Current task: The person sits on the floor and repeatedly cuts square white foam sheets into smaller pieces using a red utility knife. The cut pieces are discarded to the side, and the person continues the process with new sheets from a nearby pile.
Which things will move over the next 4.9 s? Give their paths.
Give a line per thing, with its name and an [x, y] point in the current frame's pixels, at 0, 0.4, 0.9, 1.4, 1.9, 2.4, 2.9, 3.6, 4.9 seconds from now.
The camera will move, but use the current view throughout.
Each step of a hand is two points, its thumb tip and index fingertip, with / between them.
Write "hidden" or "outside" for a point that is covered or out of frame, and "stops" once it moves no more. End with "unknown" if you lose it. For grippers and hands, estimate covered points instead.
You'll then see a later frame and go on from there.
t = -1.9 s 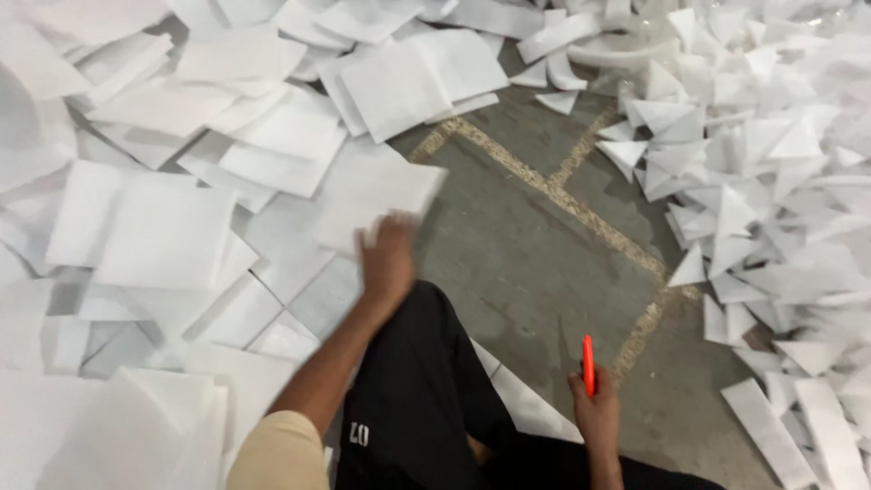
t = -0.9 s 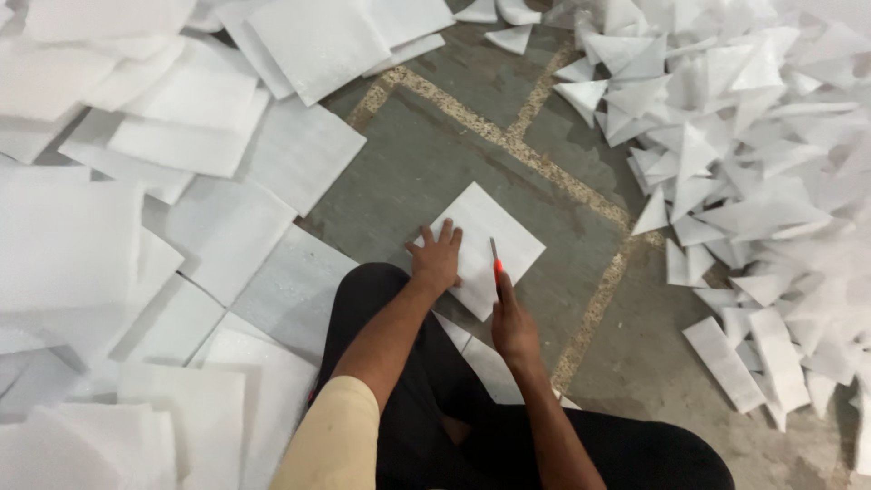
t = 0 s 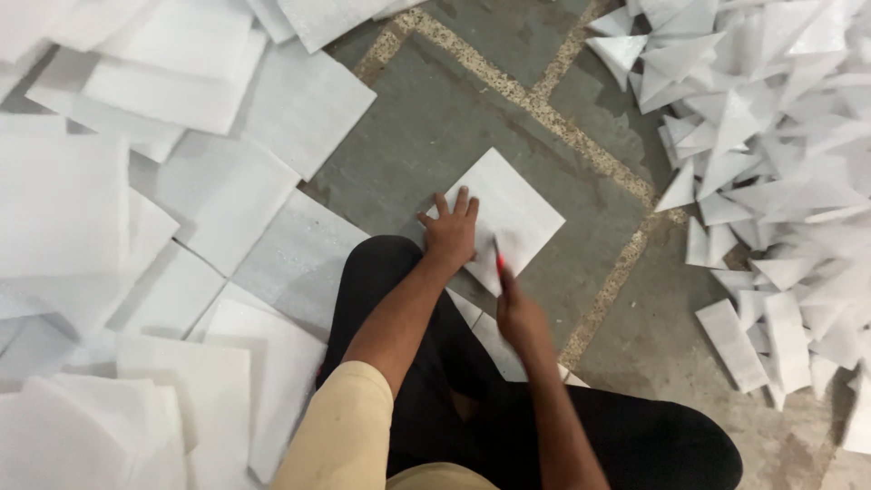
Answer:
red utility knife: [501, 263] [511, 315] [503, 188] [503, 241] [507, 277] [508, 202] [507, 334] [511, 199] [559, 276]
square white foam sheet: [495, 220] [493, 212] [498, 223] [497, 220] [502, 223] [504, 229] [506, 221] [505, 223] [504, 265]
left hand: [473, 257]/[474, 196] [477, 267]/[481, 212] [476, 259]/[480, 202] [476, 259]/[481, 201] [483, 262]/[478, 209] [482, 263]/[483, 207] [486, 265]/[484, 216] [482, 251]/[492, 205] [486, 244]/[483, 217]
right hand: [503, 296]/[506, 265] [511, 350]/[521, 313] [501, 221]/[509, 189] [504, 273]/[508, 241] [509, 316]/[516, 280] [506, 231]/[514, 200] [509, 368]/[516, 331] [508, 229]/[516, 199] [538, 285]/[535, 288]

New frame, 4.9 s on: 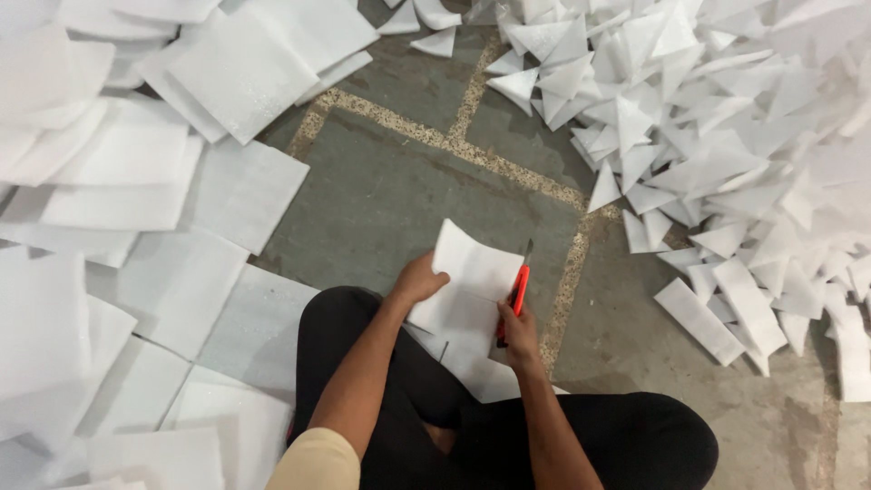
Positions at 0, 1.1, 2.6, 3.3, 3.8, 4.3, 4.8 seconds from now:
red utility knife: [520, 287] [468, 348] [587, 306] [532, 298] [521, 293] [511, 289] [501, 305]
square white foam sheet: [467, 289] [452, 314] hidden hidden hidden hidden hidden
square white foam sheet: [38, 324] [38, 324] [38, 324] [38, 324] outside [135, 259] [163, 268]
square white foam sheet: hidden hidden hidden hidden hidden [95, 362] outside
left hand: [446, 273]/[439, 250] [450, 300]/[445, 277] [615, 229]/[595, 157] [85, 310]/outside outside [149, 288]/[65, 287] [144, 262]/[94, 258]
right hand: [502, 301]/[501, 304] [459, 351]/[466, 328] [575, 296]/[569, 301] [501, 288]/[505, 284] unknown

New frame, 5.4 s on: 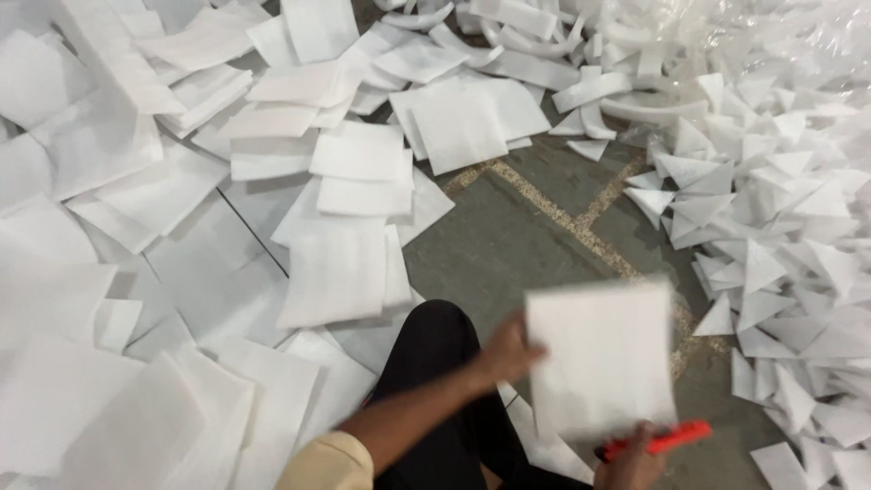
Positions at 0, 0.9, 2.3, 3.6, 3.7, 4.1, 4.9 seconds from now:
red utility knife: [670, 438] [737, 468] [557, 287] [563, 298] [561, 294] [556, 367] [566, 319]
square white foam sheet: [600, 359] [568, 368] [549, 322] stops
left hand: [549, 347]/[547, 306] [527, 324]/[526, 324] [532, 332]/[538, 311] [530, 361]/[538, 313] [531, 360]/[538, 314] [532, 362]/[539, 316] [537, 370]/[541, 320]
right hand: [644, 421]/[651, 417] [671, 433]/[684, 427] [554, 311]/[560, 286] [558, 326]/[567, 302] [557, 318]/[565, 294] [553, 392]/[559, 366] [561, 347]/[571, 323]

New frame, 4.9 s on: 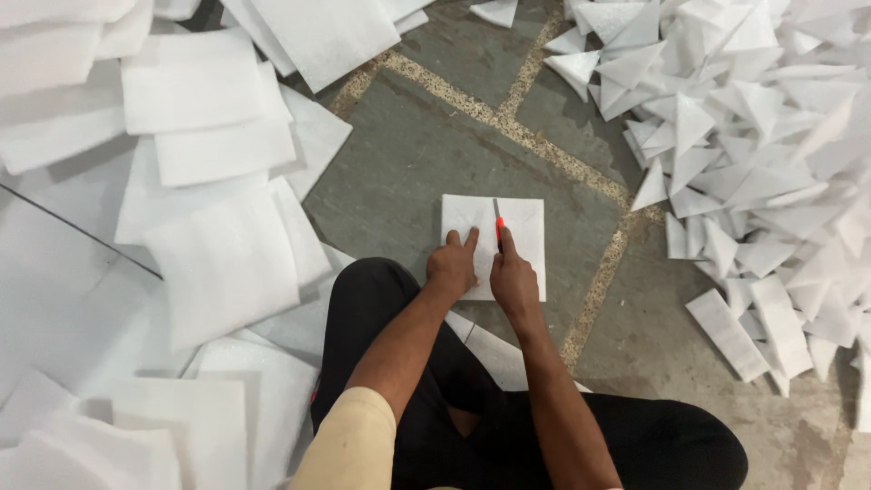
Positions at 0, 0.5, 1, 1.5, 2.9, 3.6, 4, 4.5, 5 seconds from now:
red utility knife: [499, 226] [500, 318] [499, 319] [495, 218] [563, 278] [563, 266] [588, 278] [533, 275] [526, 292]
square white foam sheet: [493, 246] [494, 249] [491, 239] [489, 243] [508, 264] [517, 282] [519, 282] [495, 283] [490, 295]
left hand: [476, 283]/[472, 228] [478, 283]/[472, 228] [475, 281]/[470, 233] [473, 279]/[474, 222] [481, 258]/[463, 233] [486, 230]/[520, 243] [491, 254]/[487, 247] [491, 261]/[484, 238] [484, 263]/[480, 242]
right hand: [498, 259]/[505, 229] [504, 343]/[507, 315] [502, 352]/[510, 319] [495, 248]/[500, 217] [544, 287]/[544, 292] [544, 287]/[529, 282] [567, 296]/[561, 294] [513, 290]/[513, 282] [497, 305]/[497, 302]

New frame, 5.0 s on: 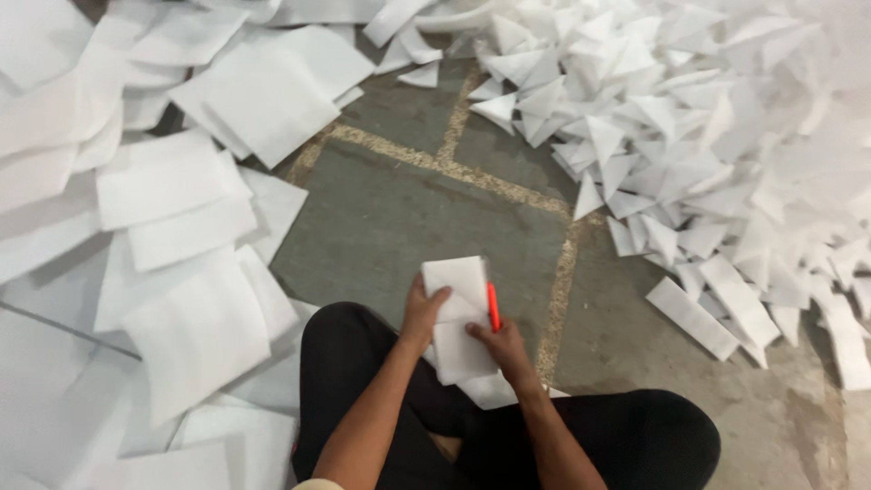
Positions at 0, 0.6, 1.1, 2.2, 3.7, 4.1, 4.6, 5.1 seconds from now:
red utility knife: [493, 308] [481, 325] [523, 313] [562, 302] [635, 311] [547, 295] [464, 275] [444, 222]
square white foam sheet: [460, 317] [464, 354] [485, 348] hidden hidden hidden hidden hidden
square white foam sheet: [197, 336] [197, 336] [197, 336] [174, 325] [525, 325] [452, 269] stops
left hand: [447, 289]/[442, 271] [459, 364]/[460, 321] [474, 348]/[456, 306] [257, 368]/[231, 301] [476, 272]/[481, 275] [424, 270]/[388, 249] [443, 306]/[434, 254] [442, 304]/[435, 251]
right hand: [468, 325]/[470, 323] [471, 363]/[475, 324] [510, 333]/[524, 315] [540, 313]/[541, 297] [602, 298]/[599, 300] [529, 314]/[535, 303] [469, 308]/[470, 273] [449, 246]/[446, 218]

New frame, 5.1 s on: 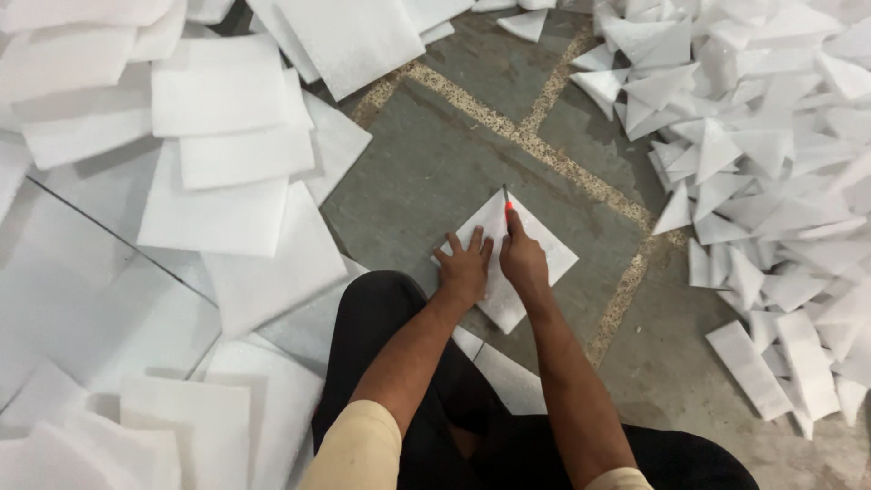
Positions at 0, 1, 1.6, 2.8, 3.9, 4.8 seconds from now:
red utility knife: [509, 210] [511, 318] [511, 213] [514, 241] [519, 286] [513, 372]
right hand: [506, 238]/[512, 206] [514, 355]/[523, 319] [510, 238]/[515, 211] [512, 270]/[519, 240] [518, 318]/[527, 286] [516, 398]/[526, 363]

